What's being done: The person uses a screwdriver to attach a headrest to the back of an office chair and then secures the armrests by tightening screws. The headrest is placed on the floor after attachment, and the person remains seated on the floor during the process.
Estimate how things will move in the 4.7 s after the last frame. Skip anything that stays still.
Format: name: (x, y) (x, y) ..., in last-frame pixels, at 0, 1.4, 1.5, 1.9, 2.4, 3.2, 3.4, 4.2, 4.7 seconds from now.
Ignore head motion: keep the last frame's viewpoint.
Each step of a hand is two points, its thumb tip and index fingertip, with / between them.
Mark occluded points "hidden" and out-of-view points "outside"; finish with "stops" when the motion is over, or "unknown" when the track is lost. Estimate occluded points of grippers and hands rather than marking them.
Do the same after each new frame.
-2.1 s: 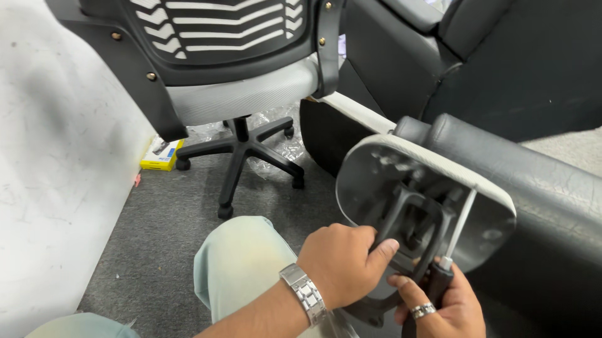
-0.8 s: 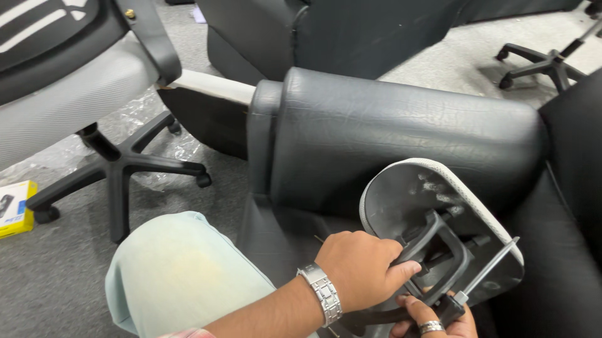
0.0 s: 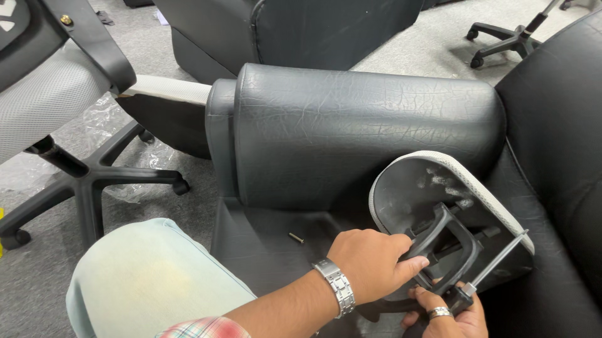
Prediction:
black-handled screwdriver: (468, 290) (318, 229) (313, 226) (316, 227) (316, 232) (105, 172) (20, 166) outside outside
chair headrest with bracket: (447, 239) (404, 257) (404, 257) (404, 257) (404, 257) hidden hidden hidden hidden
black and white mesh office chair: (24, 70) (24, 70) (24, 70) (24, 70) (24, 70) (24, 70) (24, 70) outside (7, 65)
left hand: (424, 264)/(392, 267) (282, 217)/(291, 222) (289, 225)/(293, 227) (297, 237)/(296, 240) (297, 232)/(296, 238) (46, 185)/(75, 184) outside outside outside
right hand: (424, 293)/(435, 280) (304, 242)/(304, 238) (301, 241)/(302, 236) (308, 243)/(315, 231) (305, 239)/(312, 229) (72, 190)/(72, 174) outside outside outside

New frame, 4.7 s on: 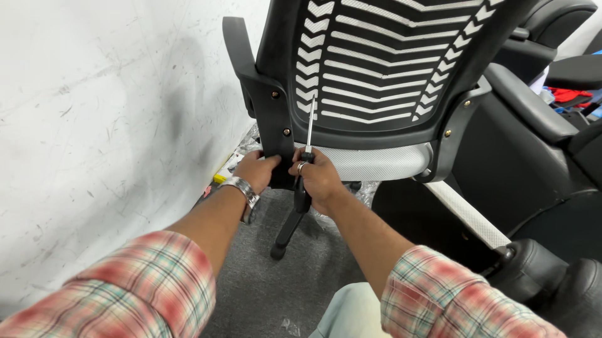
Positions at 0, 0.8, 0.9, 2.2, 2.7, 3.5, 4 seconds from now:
black-handled screwdriver: (307, 157) (273, 176) (271, 178) (255, 214) (264, 214) (257, 220) (255, 215)
black and white mesh office chair: (362, 103) (347, 114) (345, 116) (299, 111) (296, 114) (283, 112) (280, 111)
left hand: (280, 155)/(269, 154) (248, 161)/(237, 174) (246, 162)/(235, 176) (193, 183)/(190, 193) (191, 187)/(188, 199) (186, 200)/(179, 202) (187, 198)/(182, 200)
right hand: (291, 169)/(295, 162) (257, 190)/(261, 183) (254, 191)/(259, 184) (248, 208)/(239, 214) (260, 210)/(251, 217) (255, 214)/(270, 206) (252, 212)/(243, 224)

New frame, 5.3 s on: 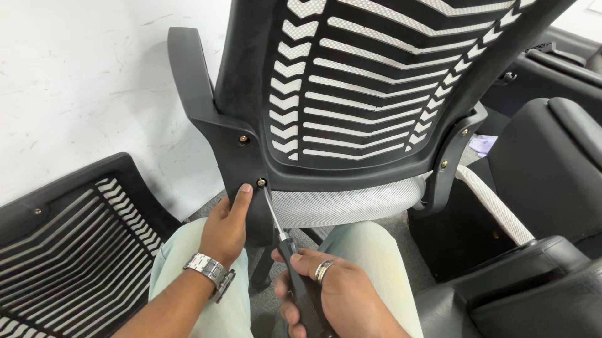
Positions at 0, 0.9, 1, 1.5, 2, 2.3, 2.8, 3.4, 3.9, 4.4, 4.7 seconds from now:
black-handled screwdriver: (290, 253) (301, 254) (303, 254) (305, 256) (310, 260) (310, 261) (308, 258) (321, 270) (308, 262) (317, 260) (315, 259)
left hand: (246, 187)/(254, 199) (252, 195)/(260, 208) (254, 195)/(260, 212) (261, 195)/(266, 222) (266, 195)/(268, 189) stops
right hand: (303, 256)/(276, 262) (306, 255)/(293, 275) (304, 254)/(296, 276) (305, 267)/(303, 293) (321, 259)/(293, 273) (324, 261)/(294, 271) (309, 265)/(303, 288) (329, 282)/(315, 281) (320, 272)/(307, 271) (331, 264)/(318, 272) (325, 267)/(313, 270)

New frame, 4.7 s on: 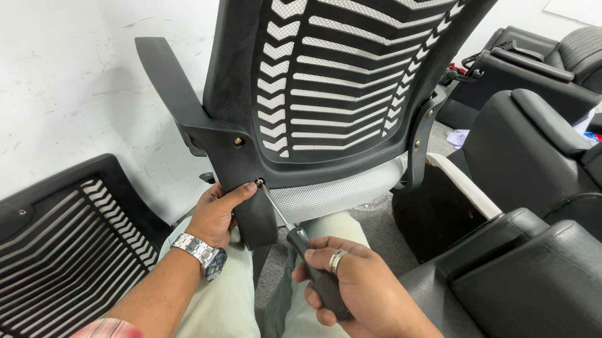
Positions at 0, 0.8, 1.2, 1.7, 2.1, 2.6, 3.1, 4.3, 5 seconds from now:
right hand: (311, 248)/(301, 254) (303, 247)/(305, 261) (306, 249)/(308, 252) (310, 241)/(305, 250) (296, 254)/(300, 255) (318, 257)/(305, 259) (314, 249)/(303, 250) (312, 242)/(302, 253) (306, 252)/(312, 260)

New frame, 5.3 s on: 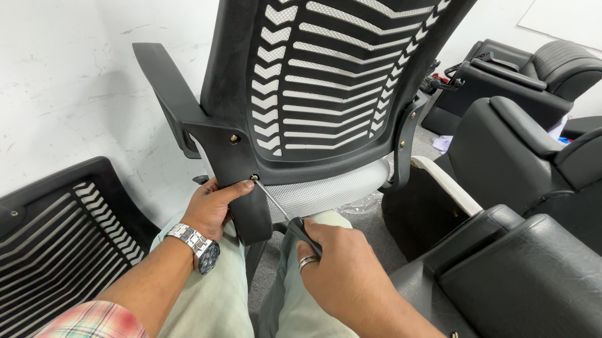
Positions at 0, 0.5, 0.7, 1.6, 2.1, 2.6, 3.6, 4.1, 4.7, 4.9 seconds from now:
left hand: (250, 185)/(249, 178) (249, 184)/(250, 176) (250, 184)/(250, 175) (251, 183)/(251, 174) (251, 182)/(250, 175) (249, 181)/(250, 176) (250, 181)/(251, 174) (234, 156)/(244, 171) (238, 157)/(242, 170) (236, 157)/(239, 168)
right hand: (300, 247)/(304, 244) (300, 240)/(307, 218) (310, 243)/(310, 231) (300, 245)/(298, 241) (315, 236)/(295, 249) (316, 235)/(297, 248) (314, 223)/(303, 236) (311, 221)/(299, 233) (306, 223)/(301, 237) (303, 221)/(301, 235)

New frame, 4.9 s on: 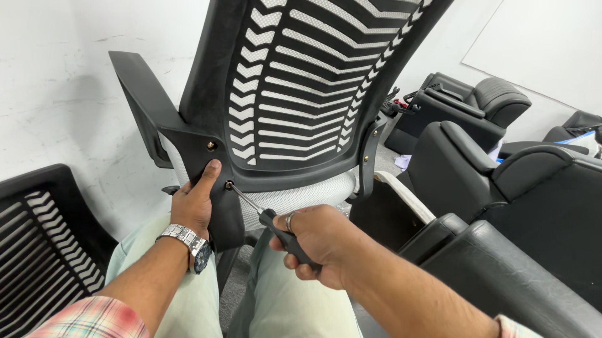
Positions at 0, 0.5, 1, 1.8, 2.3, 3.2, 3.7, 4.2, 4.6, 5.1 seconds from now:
right hand: (279, 220)/(278, 234) (278, 216)/(279, 228) (279, 229)/(286, 240) (281, 229)/(274, 236) (289, 227)/(279, 237) (282, 233)/(271, 240) (279, 238)/(270, 238) (285, 232)/(276, 237) (282, 233)/(281, 228) (274, 225)/(286, 221)

